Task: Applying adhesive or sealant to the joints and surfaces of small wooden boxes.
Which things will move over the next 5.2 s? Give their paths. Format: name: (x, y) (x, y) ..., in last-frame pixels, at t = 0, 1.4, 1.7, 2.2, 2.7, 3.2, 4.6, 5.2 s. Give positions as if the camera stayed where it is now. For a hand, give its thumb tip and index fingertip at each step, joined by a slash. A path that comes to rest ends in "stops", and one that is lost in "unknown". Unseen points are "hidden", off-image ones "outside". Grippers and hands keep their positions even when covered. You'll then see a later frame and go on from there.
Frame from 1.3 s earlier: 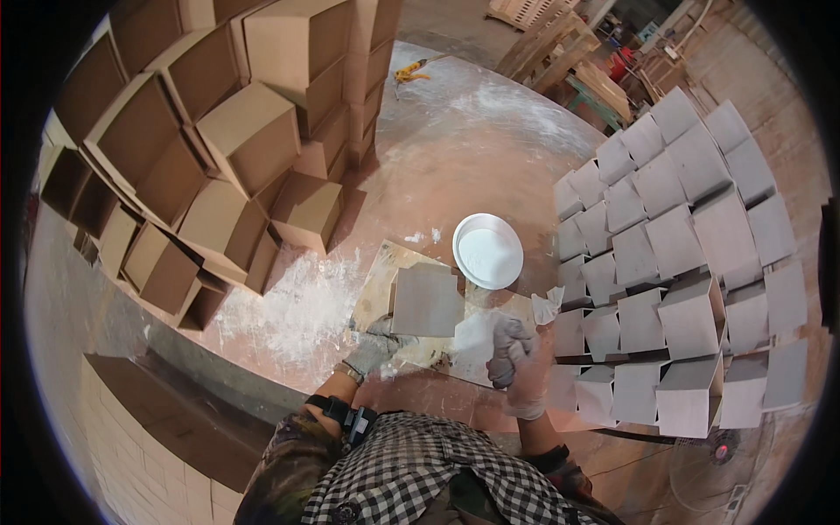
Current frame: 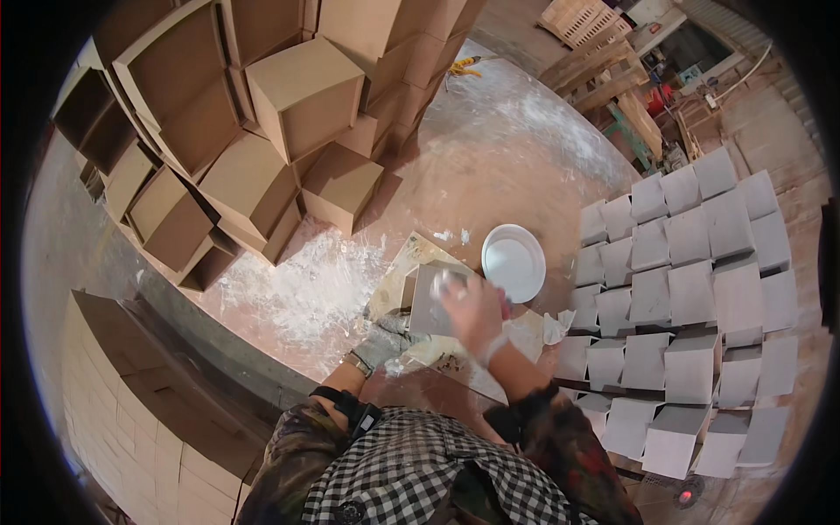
paint-stained grey and pink rag: (453, 285) (421, 333) (432, 285) (436, 308) (455, 315) (453, 313) (468, 292) (460, 280)
right hand: (453, 304)/(449, 282) (426, 350)/(412, 335) (433, 310)/(416, 296) (444, 328)/(426, 312) (459, 334)/(450, 319) (460, 329)/(448, 314) (481, 305)/(465, 287) (463, 299)/(446, 286)

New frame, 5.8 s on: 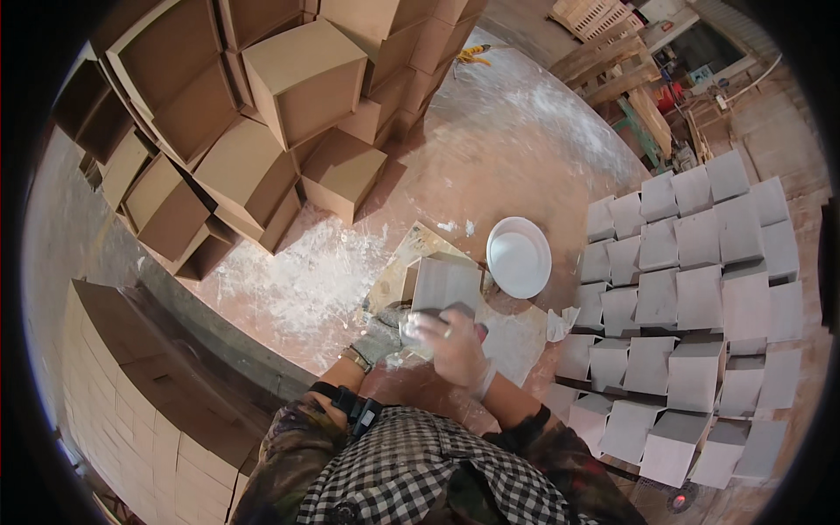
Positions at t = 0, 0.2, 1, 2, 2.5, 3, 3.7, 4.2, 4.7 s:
small white-coated wooden box: (445, 291) (437, 297) (435, 276) (442, 296) (442, 292) (444, 295) (451, 294) (440, 291) (442, 296)
paint-stained grey and pink rag: (423, 327) (434, 257) (533, 374) (497, 336) (464, 306) (476, 290) (448, 334) (450, 292) (444, 259)
left hand: (419, 329)/(420, 311) (417, 325)/(424, 310) (427, 319)/(428, 302) (403, 333)/(406, 300) (423, 337)/(424, 312) (420, 329)/(425, 312) (414, 319)/(423, 302) stops
right hand: (439, 332)/(415, 323) (442, 279)/(420, 265) (554, 371)/(538, 356) (504, 339)/(500, 317) (463, 340)/(462, 331) (477, 308)/(477, 299) (445, 351)/(444, 341) (447, 311)/(446, 301) (440, 280)/(437, 262)

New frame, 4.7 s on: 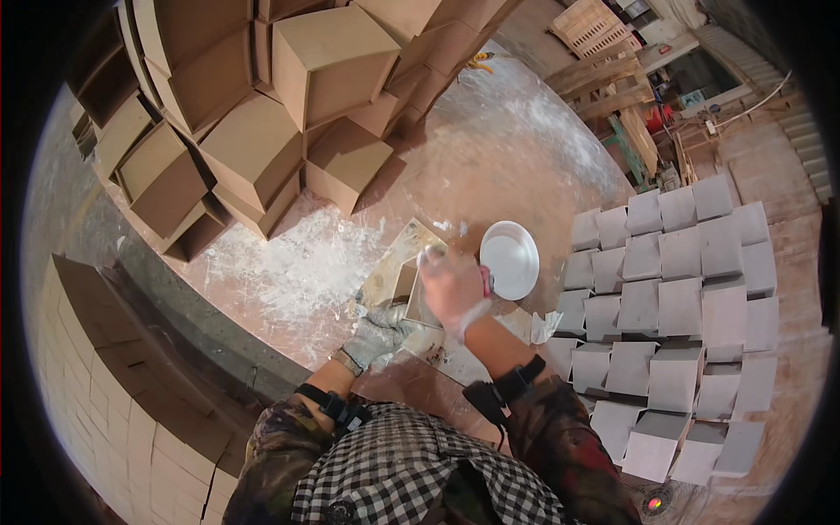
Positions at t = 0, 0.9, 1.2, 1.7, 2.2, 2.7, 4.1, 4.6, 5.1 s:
small white-coated wooden box: (428, 294) (432, 294) (437, 282) (426, 281) (426, 273) (441, 292) (439, 292) (436, 293) (431, 293)
paint-stained grey and pink rag: (437, 257) (437, 255) (407, 304) (425, 277) (412, 269) (448, 250) (478, 264) (477, 270) (457, 278)
left hand: (406, 324)/(406, 304) (410, 322)/(417, 306) (401, 321)/(408, 307) (399, 312)/(402, 296) (376, 316)/(378, 301) (406, 315)/(417, 300) (411, 326)/(413, 311) (399, 311)/(411, 305) (389, 303)/(410, 298)
right hand: (433, 277)/(430, 260) (432, 279)/(426, 262) (414, 317)/(406, 303) (403, 305)/(400, 292) (404, 300)/(400, 285) (442, 274)/(428, 261) (477, 284)/(466, 268) (476, 293)/(467, 275) (463, 294)/(451, 281)

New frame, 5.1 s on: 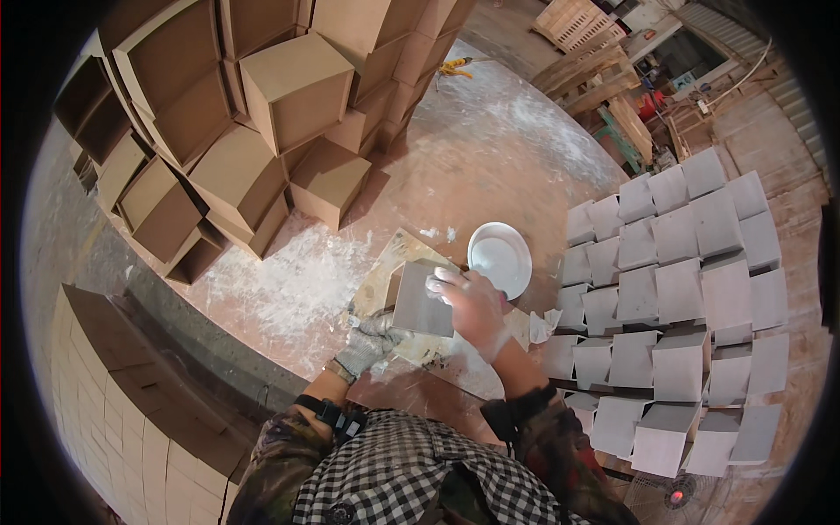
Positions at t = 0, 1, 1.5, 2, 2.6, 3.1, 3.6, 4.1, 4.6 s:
paint-stained grey and pink rag: (445, 282) (416, 311) (413, 321) (411, 278) (421, 251) (459, 311) (439, 332) (435, 271) (431, 269)
left hand: (382, 311)/(404, 306) (408, 336)/(409, 318) (405, 333)/(406, 315) (407, 331)/(409, 314) (406, 329)/(411, 313) (406, 336)/(409, 316) (400, 333)/(403, 318) (392, 323)/(402, 314) (399, 327)/(405, 313)
right hand: (452, 297)/(439, 286) (427, 315)/(418, 307) (421, 332)/(407, 319) (414, 303)/(400, 287) (423, 266)/(416, 248) (459, 322)/(448, 309) (444, 344)/(430, 329) (439, 285)/(425, 271) (438, 278)/(426, 264)

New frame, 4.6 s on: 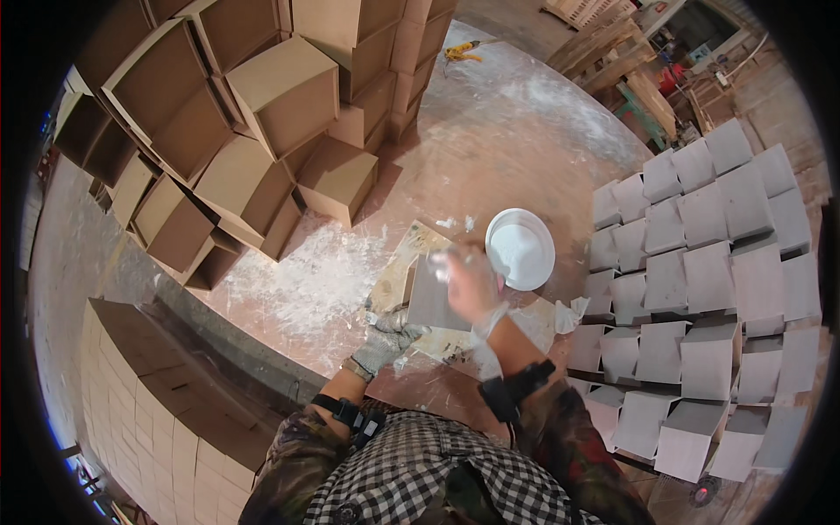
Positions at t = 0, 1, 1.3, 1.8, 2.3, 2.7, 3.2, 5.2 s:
small white-coated wooden box: (437, 294) (442, 287) (411, 283) (388, 286) (374, 249) (397, 266) (320, 239) (275, 262)
paint-stained grey and pink rag: (446, 262) (463, 337) (523, 340) (444, 270) (501, 292) (472, 252) hidden (465, 336)
left hand: (417, 322)/(424, 307) (419, 329)/(424, 312) (383, 309)/(383, 290) (367, 326)/(366, 303) (353, 296)/(352, 275) (372, 314)/(372, 302) (319, 300)/(335, 273) (211, 303)/(233, 268)
right hand: (454, 271)/(440, 257) (459, 347)/(456, 327) (533, 333)/(535, 313) (434, 273)/(439, 250) (494, 298)/(493, 262) (466, 255)/(455, 226) (490, 298)/(482, 268) (479, 315)/(464, 305)

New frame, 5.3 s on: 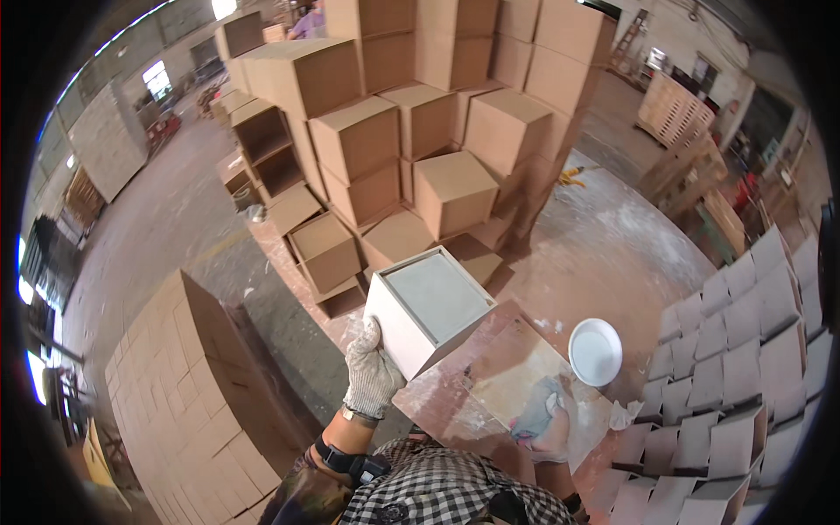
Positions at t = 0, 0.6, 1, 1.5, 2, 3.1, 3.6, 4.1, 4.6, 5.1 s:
small white-coated wooden box: (428, 310) (508, 314) (522, 353) (519, 369) (516, 367) (738, 392) hidden (784, 439) (780, 435) (784, 428)
paint-stained grey and pink rag: (538, 409) (559, 424) (558, 440) (551, 452) (556, 370) (553, 464) (565, 479) (561, 475) (560, 478) (569, 479)
left hand: (368, 319)/(391, 303) (483, 335)/(486, 324) (514, 394)/(519, 387) (501, 398)/(511, 385) (498, 396)/(497, 389) (696, 421)/(714, 413) (772, 447)/(779, 434) (775, 443)/(781, 429) (772, 440)/(781, 426) (774, 433)/(779, 422)
right hand: (554, 394)/(544, 385) (578, 416)/(571, 401) (576, 433)/(572, 422) (569, 443)/(565, 432) (551, 374)/(559, 361) (568, 456)/(570, 447) (578, 472)/(585, 462) (574, 469)/(580, 460) (574, 472)/(580, 463) (583, 480)/(575, 470)

